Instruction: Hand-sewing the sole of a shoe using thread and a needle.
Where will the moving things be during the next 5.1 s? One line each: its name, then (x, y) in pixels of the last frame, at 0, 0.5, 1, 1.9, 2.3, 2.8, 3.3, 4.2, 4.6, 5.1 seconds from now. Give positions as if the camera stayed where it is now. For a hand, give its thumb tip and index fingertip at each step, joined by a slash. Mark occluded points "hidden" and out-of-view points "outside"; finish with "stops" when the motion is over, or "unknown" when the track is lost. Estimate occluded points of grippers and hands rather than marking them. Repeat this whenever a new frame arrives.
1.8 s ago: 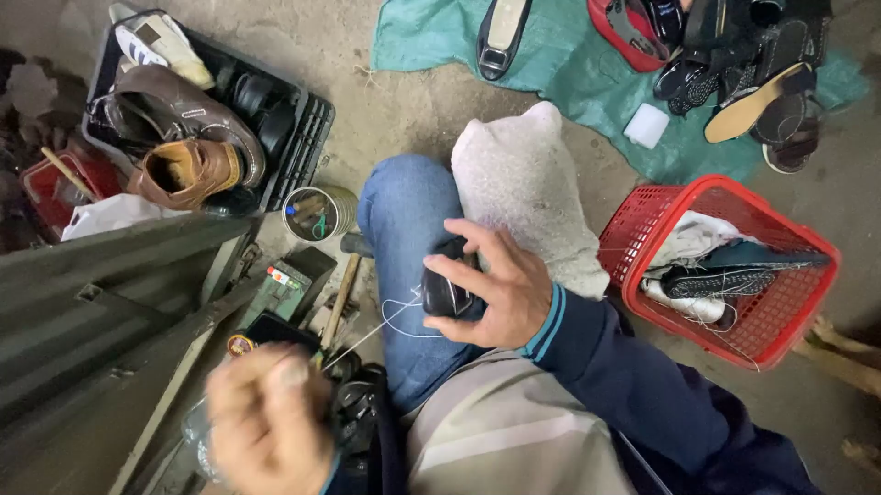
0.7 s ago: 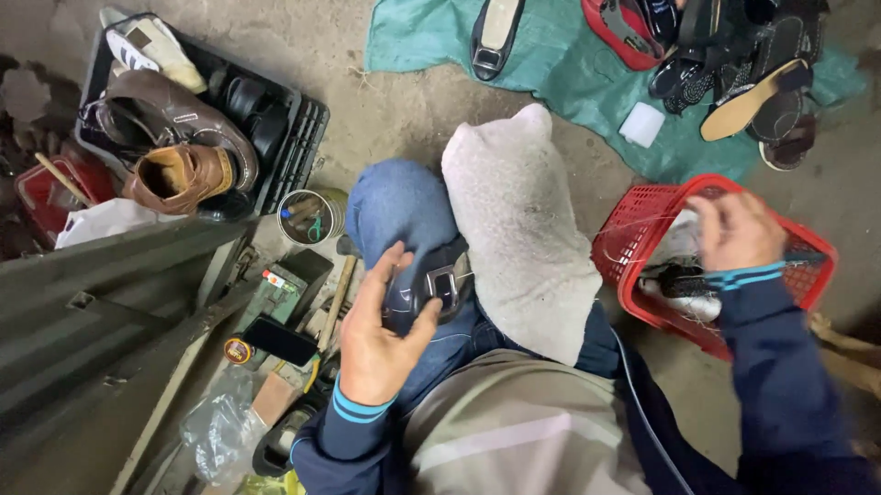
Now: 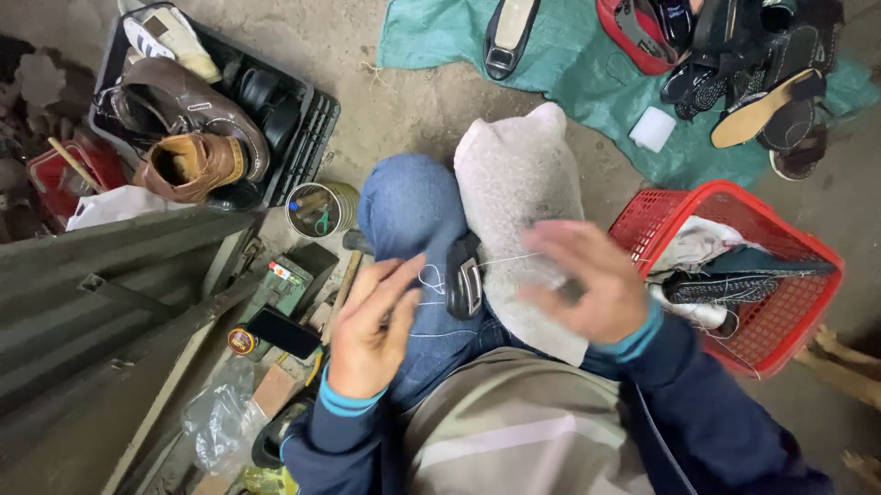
black flat shoe with buckle: (464, 279) (462, 295) (460, 310) (479, 287) (484, 284) (481, 279) (418, 296) (364, 332) (387, 318) (423, 306)
sewing awl needle: hidden hidden hidden (361, 309) (412, 354) (418, 309) (391, 317) (348, 329) (348, 326) (336, 329)
white thread: (496, 260) (425, 306) (427, 317) (425, 275) (429, 275) (439, 266) (287, 354) (484, 288) (512, 267) (546, 240)
left hand: (417, 298)/(421, 263) (417, 340)/(428, 335) (422, 346)/(411, 377) (391, 277)/(391, 259) (454, 352)/(459, 345) (439, 298)/(445, 277) (123, 436)/(130, 452) (384, 324)/(374, 297) (375, 310)/(379, 296) (369, 324)/(367, 301)
right hand: (522, 291)/(530, 235) (450, 322)/(440, 264) (445, 332)/(435, 279) (468, 317)/(455, 257) (472, 312)/(459, 254) (466, 317)/(463, 240) (412, 323)/(398, 264) (387, 342)/(362, 277) (436, 316)/(428, 261) (483, 296)/(467, 270)

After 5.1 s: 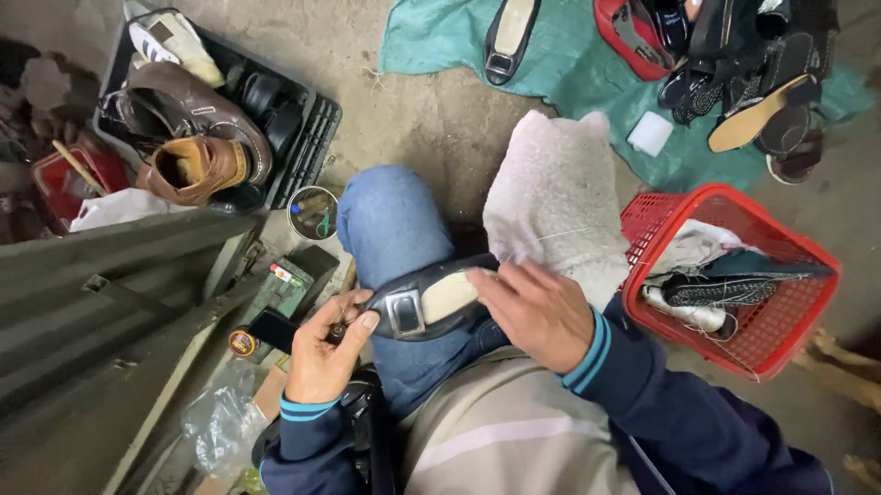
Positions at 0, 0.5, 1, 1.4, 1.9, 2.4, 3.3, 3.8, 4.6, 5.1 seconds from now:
black flat shoe with buckle: (429, 300) (446, 298) (435, 301) (419, 298) (425, 301) (441, 297) (472, 312) (526, 291) (535, 295) (523, 304)
sewing awl needle: (339, 327) (333, 329) (331, 325) (348, 317) (370, 307) (374, 306) (424, 347) (359, 327) (530, 315) (496, 322)
white thread: (551, 237) (477, 305) (548, 266) (468, 313) (436, 315) (453, 317) (467, 293) (453, 319) (443, 317) (423, 326)
left hand: (372, 322)/(370, 300) (367, 321)/(369, 306) (377, 316)/(350, 299) (280, 337)/(296, 364) (391, 304)/(379, 292) (396, 296)/(379, 295) (451, 333)/(459, 293) (383, 321)/(364, 285) (500, 360)/(515, 324) (461, 370)/(479, 336)
right hand: (487, 293)/(471, 266) (498, 307)/(497, 301) (608, 255)/(631, 284) (524, 302)/(499, 280) (438, 305)/(473, 321) (471, 311)/(515, 328) (497, 329)/(463, 253) (571, 302)/(509, 250) (546, 268)/(508, 257) (527, 274)/(495, 262)

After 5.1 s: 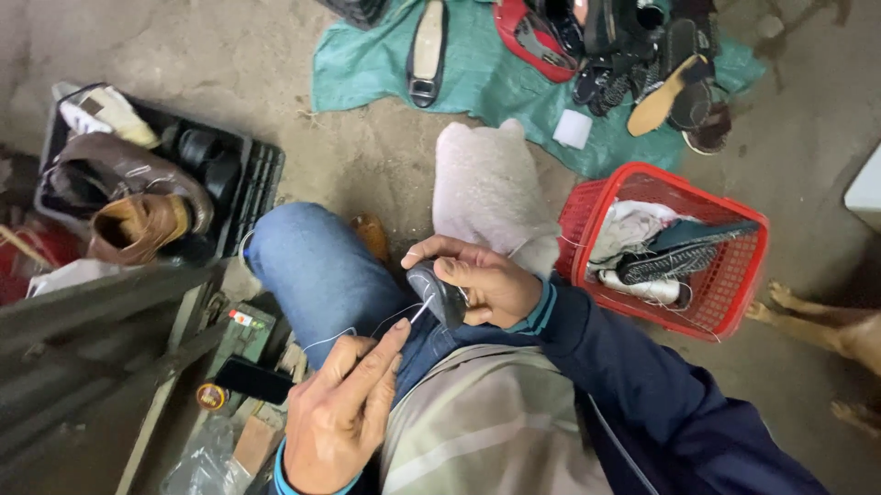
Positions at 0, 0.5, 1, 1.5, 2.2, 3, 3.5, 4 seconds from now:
black flat shoe with buckle: (438, 293) (368, 300) (372, 285) (375, 282) (368, 291) (372, 283) (375, 285) (378, 293)
sewing awl needle: (417, 315) (358, 341) (363, 328) (366, 323) (350, 325) (359, 317) (365, 321) (366, 327)
white thread: (351, 331) (330, 336) (338, 326) (342, 325) (323, 331) (329, 336) (331, 337) (331, 347)
left hand: (391, 367)/(401, 330) (327, 398)/(348, 351) (338, 385)/(359, 333) (347, 382)/(371, 330) (328, 381)/(346, 330) (342, 368)/(362, 331) (350, 368)/(369, 328) (353, 368)/(370, 334)
right hand: (443, 266)/(414, 261) (374, 326)/(347, 288) (375, 325)/(352, 293) (376, 324)/(355, 297) (378, 333)/(346, 295) (382, 330)/(355, 293) (386, 329)/(357, 293) (388, 338)/(358, 302)

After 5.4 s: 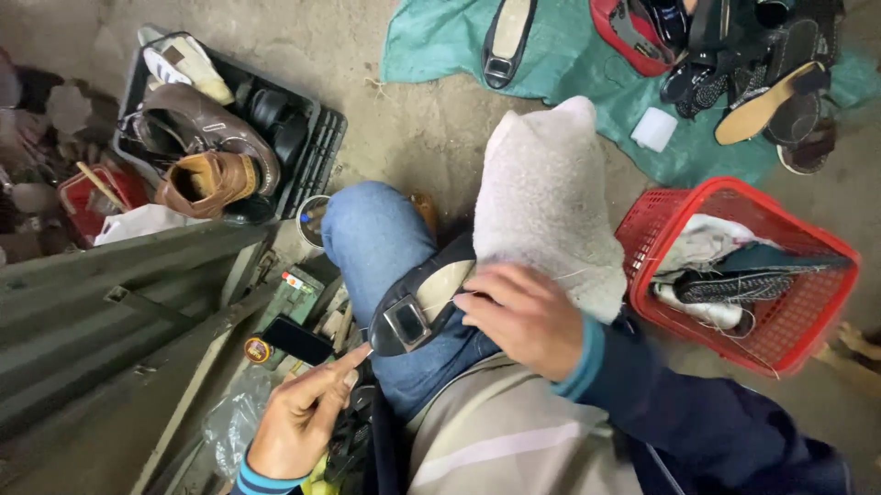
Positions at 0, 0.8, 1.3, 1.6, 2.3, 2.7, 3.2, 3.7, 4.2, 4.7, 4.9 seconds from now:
black flat shoe with buckle: (424, 298) (429, 288) (423, 293) (417, 315) (423, 309) (422, 306) (425, 306) (426, 307) (427, 307) stops
sewing awl needle: (369, 351) (369, 348) (370, 347) (362, 352) (375, 341) (374, 340) (377, 341) stops
white thread: (452, 300) (440, 300) (448, 306) (450, 328) (458, 330) (453, 328) (453, 331) (453, 333) (452, 332) (377, 318) (378, 318)
left hand: (347, 386)/(365, 356) (357, 370)/(372, 354) (359, 366)/(374, 343) (351, 370)/(365, 352) (361, 359)/(376, 341) (361, 361)/(376, 343) (363, 361)/(378, 343) stops
right hand: (468, 318)/(457, 296) (462, 293)/(449, 289) (428, 284)/(415, 294) (419, 306)/(406, 317) (413, 316)/(405, 329) (413, 310)/(406, 328) (412, 311)/(410, 330) (415, 315)/(406, 330) (418, 316)/(407, 329) (424, 319)/(411, 332) (425, 317)/(414, 334)

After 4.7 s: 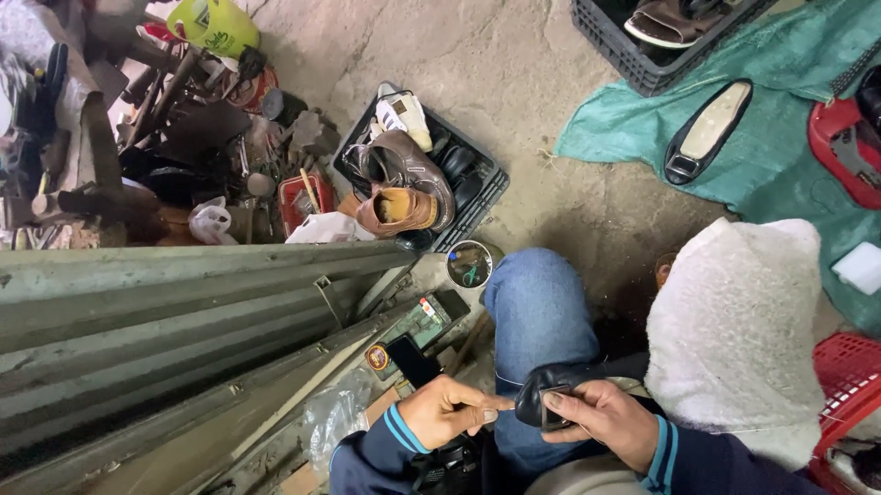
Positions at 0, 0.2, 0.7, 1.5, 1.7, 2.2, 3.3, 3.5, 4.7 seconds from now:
black flat shoe with buckle: (564, 392) (564, 391) (568, 395) (558, 393) (560, 393) (559, 395) (566, 387) (570, 391) (602, 409)
sewing awl needle: (511, 404) (512, 404) (515, 407) (501, 403) (499, 406) (495, 407) (499, 404) (481, 412) hidden
white thread: (507, 381) (507, 381) (508, 384) (495, 384) (498, 384) (500, 384) (512, 391) (510, 402) (553, 415)
left hand: (489, 417)/(508, 412) (492, 417)/(512, 410) (496, 420)/(512, 415) (488, 419)/(501, 400) (488, 418)/(497, 401) (505, 419)/(487, 408) (543, 427)/(519, 352) (509, 433)/(513, 370) (530, 434)/(539, 434)
right hand: (554, 400)/(535, 407) (555, 399)/(537, 411) (559, 394)/(542, 415) (573, 418)/(560, 406) (580, 407)/(570, 401) (582, 406)/(571, 398) (574, 407)/(583, 410) (578, 407)/(587, 411) (574, 439)/(574, 379)

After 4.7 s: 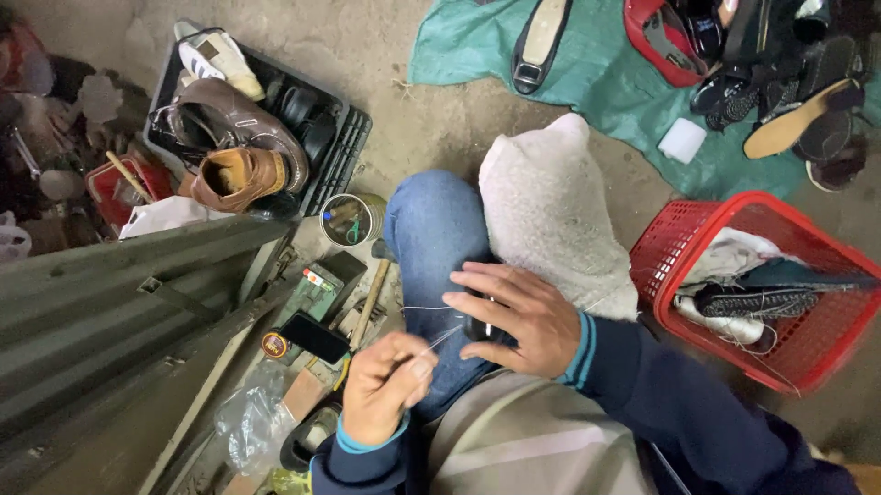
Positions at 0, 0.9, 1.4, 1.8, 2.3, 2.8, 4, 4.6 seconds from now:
black flat shoe with buckle: (480, 316) (461, 319) (423, 331) (441, 315) (445, 311) (413, 340) (478, 284) (477, 295)
sewing awl needle: hidden hidden (366, 365) (360, 341) (360, 339) (354, 363) (406, 335) (404, 324)
white thread: (440, 337) (401, 364) (440, 341) (470, 323) (577, 281) (531, 287) (441, 280) (445, 286)
left hand: (423, 363)/(431, 360) (329, 368)/(329, 391) (404, 343)/(397, 343) (398, 323)/(380, 302) (404, 320)/(378, 290) (381, 344)/(356, 311) (425, 316)/(434, 286) (442, 310)/(447, 305)
right hand: (462, 352)/(449, 297) (454, 365)/(433, 285) (434, 386)/(411, 288) (496, 330)/(513, 343) (685, 260)/(700, 255) (402, 345)/(380, 311) (457, 316)/(442, 254) (458, 328)/(439, 265)

